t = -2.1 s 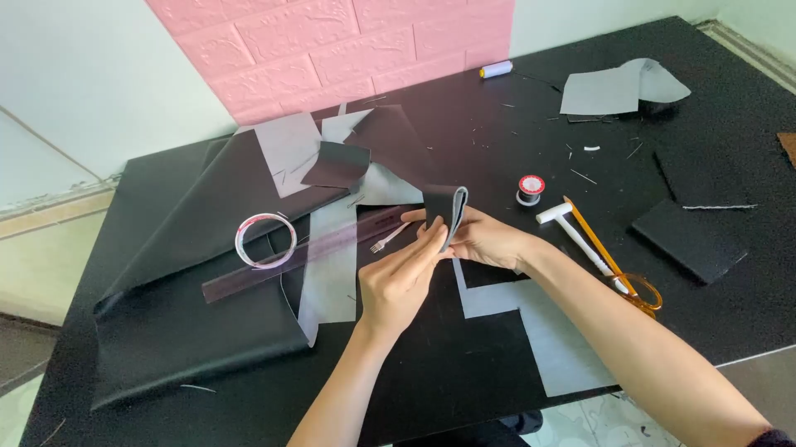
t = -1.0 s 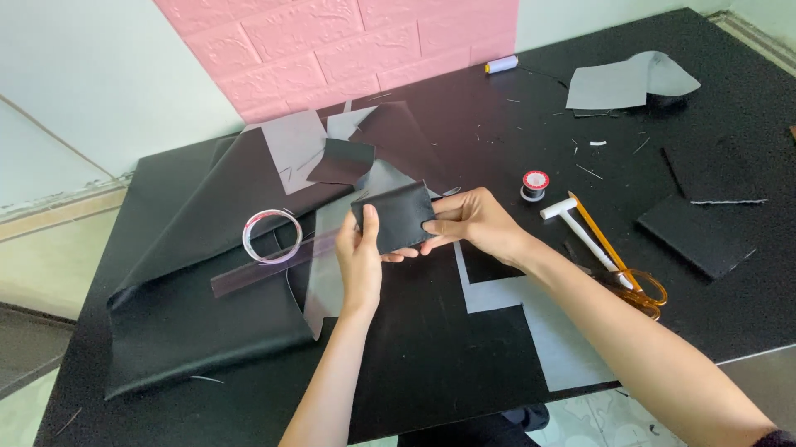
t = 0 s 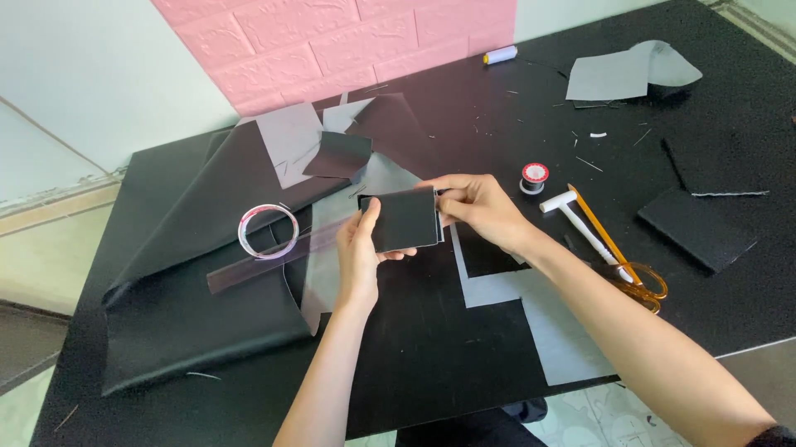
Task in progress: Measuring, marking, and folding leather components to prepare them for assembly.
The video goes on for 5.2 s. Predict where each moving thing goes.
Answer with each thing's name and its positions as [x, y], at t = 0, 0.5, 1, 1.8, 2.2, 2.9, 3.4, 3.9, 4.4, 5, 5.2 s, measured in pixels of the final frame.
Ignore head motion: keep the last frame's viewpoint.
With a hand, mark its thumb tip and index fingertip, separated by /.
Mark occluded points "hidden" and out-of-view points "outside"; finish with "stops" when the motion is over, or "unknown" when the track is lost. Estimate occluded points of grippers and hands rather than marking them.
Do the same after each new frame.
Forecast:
black leather wallet: [403, 220] [409, 192] [406, 206] [392, 210] [393, 217] [405, 177] stops
left hand: [375, 196]/[393, 222] [376, 209]/[397, 191] [373, 210]/[381, 214] [373, 198]/[378, 203] [370, 201]/[371, 222] [397, 211]/[395, 200] [394, 210]/[396, 200] [393, 208]/[395, 195] stops
right hand: [439, 207]/[419, 188] [444, 197]/[434, 188] [447, 205]/[431, 197] [434, 216]/[420, 220] [427, 214]/[426, 225] [441, 183]/[433, 185] [434, 184]/[428, 184] [428, 211]/[426, 187] stops

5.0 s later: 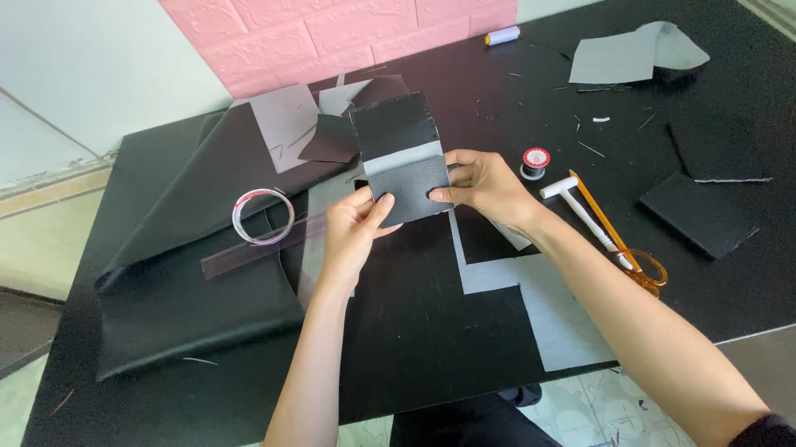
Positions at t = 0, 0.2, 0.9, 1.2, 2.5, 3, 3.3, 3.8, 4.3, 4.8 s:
left hand: [395, 194]/[392, 178] [395, 194]/[392, 178] [378, 197]/[378, 188] [375, 197]/[376, 189] [380, 192]/[381, 186] [397, 192]/[391, 177] [399, 195]/[391, 178] stops
right hand: [426, 199]/[424, 173] [427, 195]/[425, 173] [429, 211]/[420, 173] [432, 211]/[418, 174] [434, 184]/[424, 180] stops

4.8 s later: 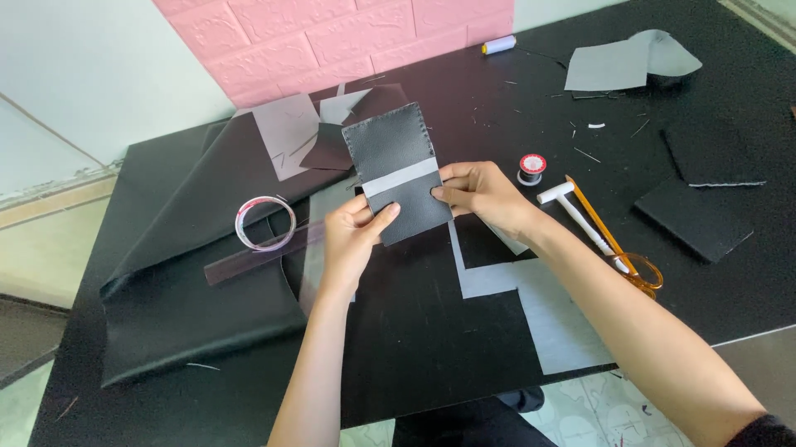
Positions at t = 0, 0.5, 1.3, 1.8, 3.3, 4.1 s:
black leather wallet: [398, 174] [399, 174] [396, 201] [401, 212] [402, 209] [416, 216]
left hand: [402, 204]/[391, 187] [401, 204]/[391, 188] [399, 199]/[362, 164] [402, 213]/[360, 163] [391, 206]/[353, 161] [404, 220]/[392, 213]
right hand: [433, 192]/[423, 187] [432, 193]/[422, 186] [436, 207]/[422, 201] [432, 216]/[411, 205] [430, 208]/[406, 197] [429, 184]/[430, 175]

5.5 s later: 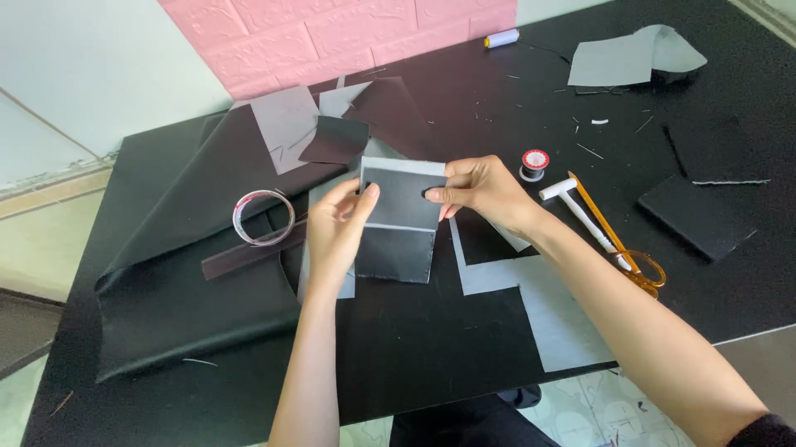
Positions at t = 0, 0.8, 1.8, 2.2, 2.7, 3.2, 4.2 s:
black leather wallet: [400, 223] [403, 227] [401, 228] [403, 228] [402, 235] [412, 245] [408, 234]
left hand: [377, 188]/[372, 182] [373, 188]/[382, 190] [372, 192]/[374, 189] [376, 184]/[381, 184] [386, 199]/[393, 198] [401, 207]/[396, 192] [389, 196]/[387, 192]
right hand: [427, 198]/[428, 192] [430, 180]/[431, 193] [430, 174]/[425, 192] [435, 175]/[430, 190] [531, 161]/[535, 120] [565, 382]/[552, 345] [436, 185]/[434, 186]

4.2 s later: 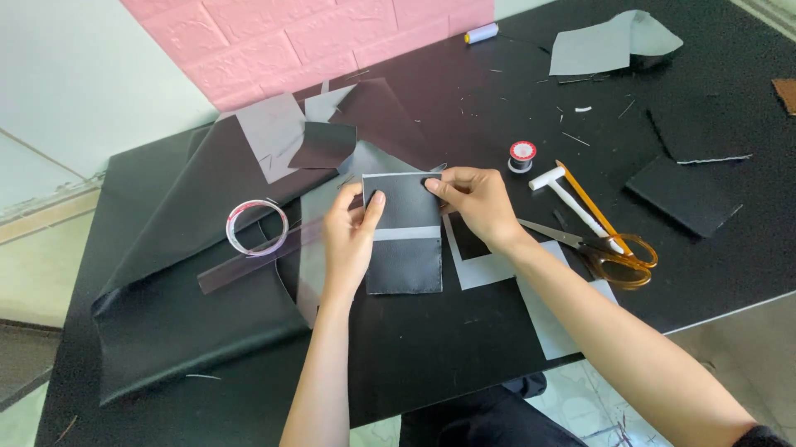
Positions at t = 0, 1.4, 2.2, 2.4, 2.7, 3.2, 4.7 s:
black leather wallet: [403, 233] [394, 220] [401, 213] [400, 229] [403, 240] [406, 247] [396, 350]
left hand: [382, 197]/[379, 193] [382, 200]/[382, 207] [389, 207]/[390, 204] [387, 202]/[378, 180] [379, 201]/[383, 220] [380, 197]/[381, 233] [394, 320]/[399, 271]
right hand: [427, 182]/[425, 183] [417, 208]/[413, 197] [431, 187]/[424, 183] [425, 194]/[418, 177] [419, 207]/[409, 197] [418, 187]/[414, 199] [452, 352]/[459, 338]

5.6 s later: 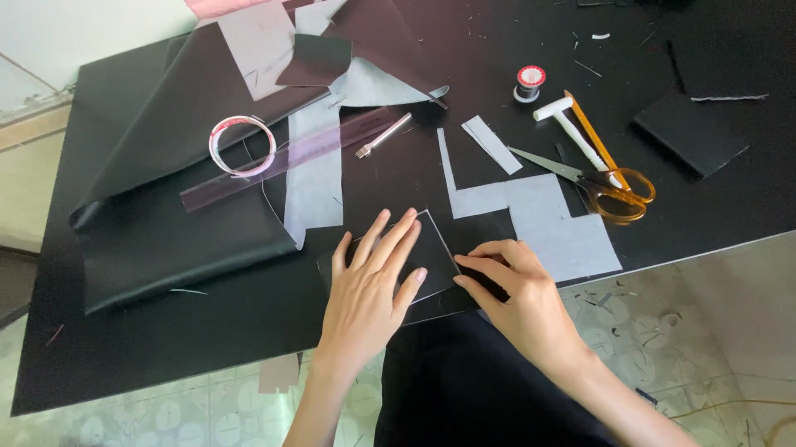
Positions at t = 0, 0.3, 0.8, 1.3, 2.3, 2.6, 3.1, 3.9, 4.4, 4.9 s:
black leather wallet: [392, 267] [388, 265] [390, 264] [388, 264] [391, 274] [394, 272] [408, 236] [396, 271] stops
left hand: [425, 273]/[421, 228] [429, 278]/[442, 244] [435, 286]/[444, 246] [433, 279]/[444, 245] [425, 223]/[420, 222] [430, 219]/[424, 215] [316, 230]/[293, 224] [407, 278]/[395, 262] [413, 287]/[401, 271] [417, 284]/[408, 278]
right hand: [462, 278]/[461, 264] [461, 276]/[461, 266] [475, 268]/[467, 262] [460, 281]/[456, 279] [456, 284]/[454, 287] [454, 259]/[455, 232] [460, 220]/[460, 216] [458, 263]/[478, 286] [470, 251]/[465, 254] [475, 251]/[465, 252]

